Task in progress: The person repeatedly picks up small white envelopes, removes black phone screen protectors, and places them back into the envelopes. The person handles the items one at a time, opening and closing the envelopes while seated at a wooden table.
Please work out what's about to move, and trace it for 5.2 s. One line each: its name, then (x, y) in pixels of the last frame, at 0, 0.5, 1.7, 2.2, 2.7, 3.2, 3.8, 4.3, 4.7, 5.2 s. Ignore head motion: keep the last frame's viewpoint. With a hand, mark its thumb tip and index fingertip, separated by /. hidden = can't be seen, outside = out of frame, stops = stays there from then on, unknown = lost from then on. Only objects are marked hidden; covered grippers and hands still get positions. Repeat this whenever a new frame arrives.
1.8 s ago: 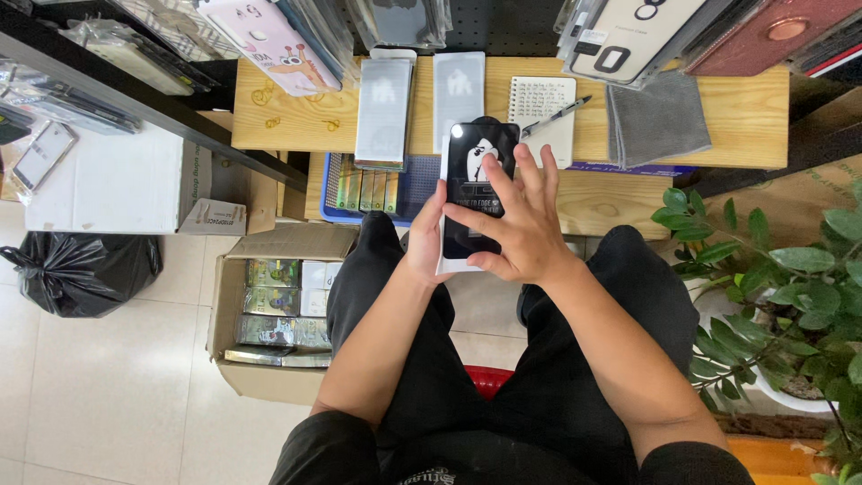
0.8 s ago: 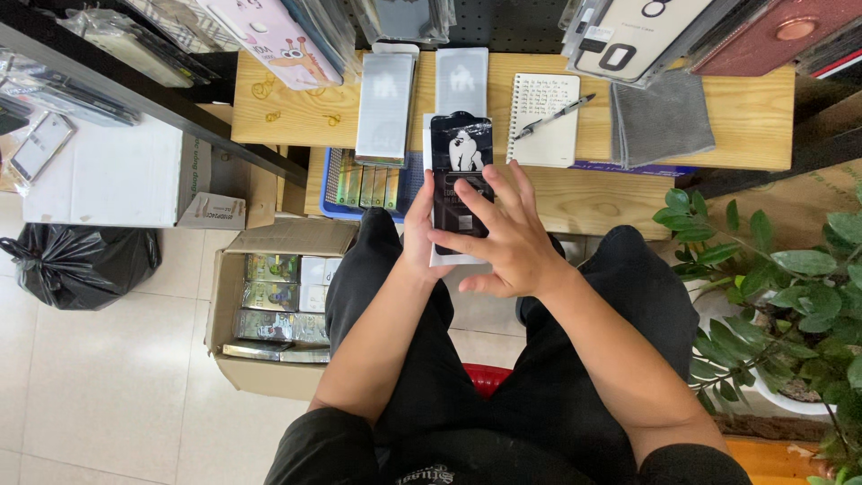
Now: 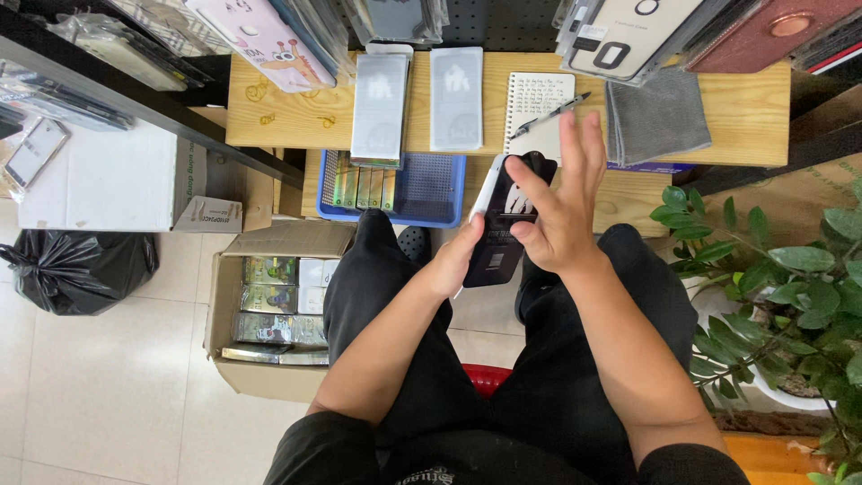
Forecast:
black screen protector with gorilla print: (509, 220) (506, 218) (471, 193) (448, 176) (434, 165) (417, 163) (435, 162) (432, 161) (424, 161) (440, 161)
small white envelope: (482, 216) (482, 221) (452, 212) (431, 191) (424, 177) (418, 181) (422, 179) (420, 178) (416, 178) (416, 168)
left hand: (495, 211)/(515, 190) (492, 214)/(498, 173) (435, 169)/(484, 174) (419, 156)/(451, 154) (401, 147)/(446, 140) (385, 154)/(426, 125) (400, 149)/(441, 128) (397, 148)/(439, 126) (385, 145)/(436, 121) (418, 158)/(427, 133)
right hand: (512, 237)/(502, 163) (505, 225)/(512, 152) (515, 220)/(510, 142) (486, 244)/(474, 166) (477, 250)/(460, 178) (475, 271)/(450, 204) (472, 271)/(446, 216) (481, 264)/(451, 214) (492, 258)/(465, 206) (478, 278)/(448, 224)

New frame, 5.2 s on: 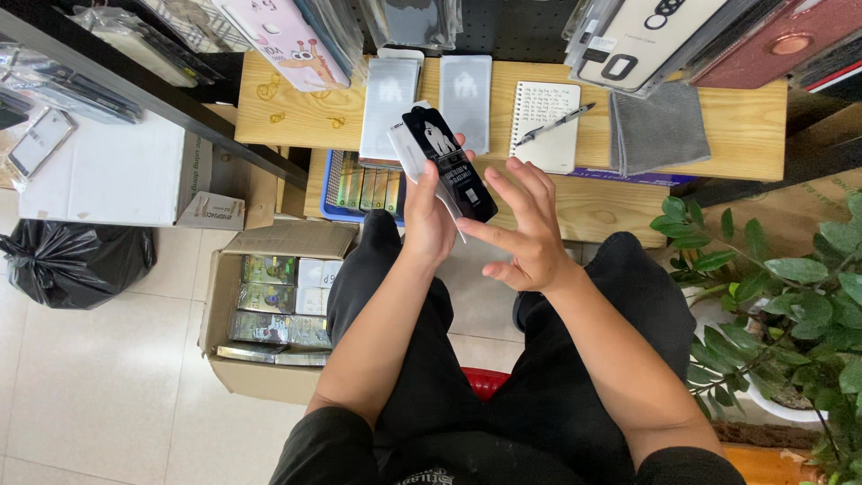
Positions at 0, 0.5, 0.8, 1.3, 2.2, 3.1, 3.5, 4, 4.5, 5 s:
black screen protector with gorilla print: (450, 164) (493, 194) (508, 207) (529, 213) (560, 193) (559, 203) (556, 204) stops
small white envelope: (426, 171) (476, 197) (494, 212) (513, 210) (467, 188) (470, 201) stops
left hand: (429, 161)/(437, 137) (478, 196)/(481, 152) (518, 229)/(505, 160) (538, 247)/(518, 165) (482, 192)/(467, 145) (475, 192)/(474, 162) (478, 191)/(476, 159) stops
right hand: (486, 279)/(457, 225) (526, 258)/(484, 203) (544, 243)/(505, 185) (596, 204)/(536, 151) (619, 154)/(569, 114) (623, 163)/(558, 129) (619, 163)/(551, 132) (610, 166)/(546, 135) (609, 162)/(546, 133) (608, 157)/(546, 130)

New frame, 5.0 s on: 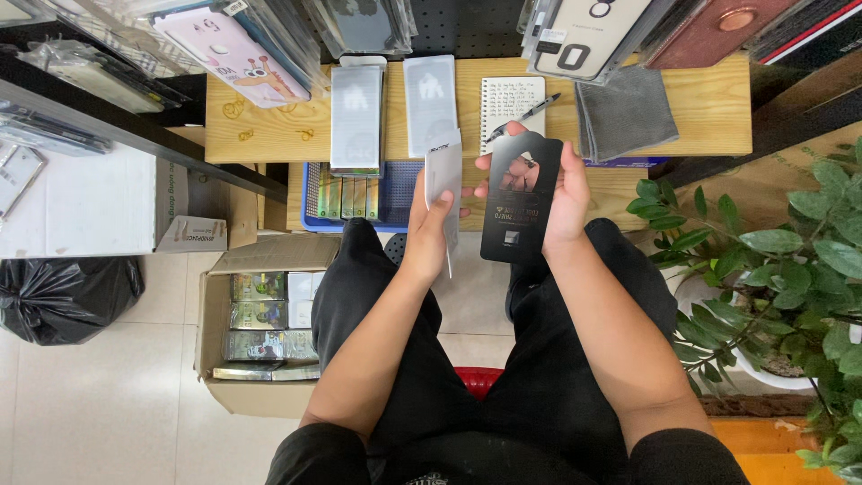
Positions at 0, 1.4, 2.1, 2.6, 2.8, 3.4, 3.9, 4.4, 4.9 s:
black screen protector with gorilla print: (520, 197) (515, 199) (516, 200) (520, 192) (518, 183) (487, 192) (483, 203) (473, 196) (475, 199)
small white envelope: (444, 197) (447, 198) (447, 199) (447, 200) (452, 200) (472, 234) (472, 250) stops
left hand: (448, 192)/(440, 157) (449, 194)/(444, 158) (451, 192)/(446, 158) (454, 196)/(443, 161) (454, 193)/(452, 161) (472, 197)/(496, 187) (442, 195)/(510, 214) (436, 186)/(507, 197) (436, 190)/(508, 200)
right hand: (572, 146)/(510, 125) (559, 147)/(501, 127) (567, 155)/(504, 131) (565, 152)/(516, 119) (549, 145)/(536, 110) (533, 147)/(525, 125) (557, 141)/(509, 140) (550, 144)/(501, 157) (545, 146)/(501, 158)

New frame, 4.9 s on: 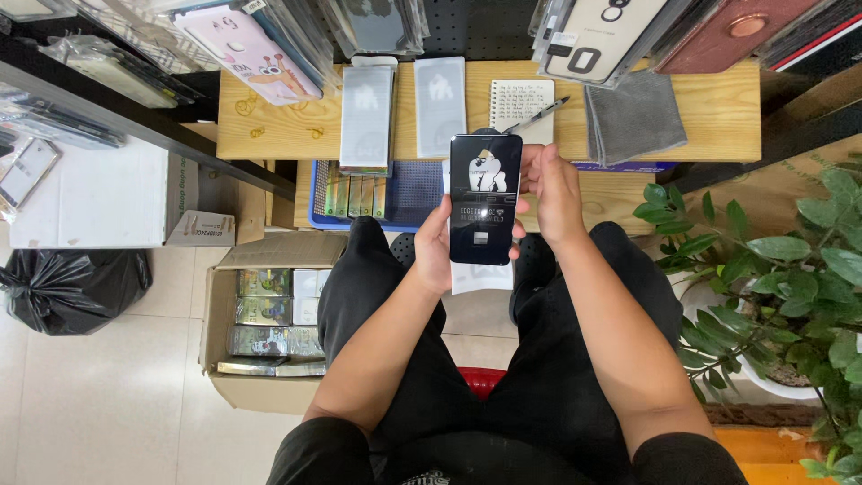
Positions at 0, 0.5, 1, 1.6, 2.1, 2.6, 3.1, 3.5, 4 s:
black screen protector with gorilla print: (483, 198) (497, 211) (518, 234) (573, 194) (549, 201) (587, 180) (577, 182) (557, 188) (539, 185)
small white envelope: (480, 249) (482, 252) (489, 266) (492, 232) (485, 239) (498, 239) (507, 257) (505, 268) (513, 271)
left hand: (445, 188)/(516, 200) (459, 194)/(529, 215) (486, 217)/(545, 239) (487, 205)/(495, 199) (485, 199)/(486, 203) (502, 229)/(499, 224) (518, 244)/(512, 245) (523, 246)/(521, 243) (523, 230)/(522, 224)
right hand: (554, 147)/(510, 159) (570, 167)/(517, 133) (585, 194)/(522, 150) (633, 143)/(562, 121) (588, 146)/(528, 135) (655, 121)/(582, 106) (639, 118)/(570, 114) (616, 127)/(547, 117) (602, 130)/(547, 109)

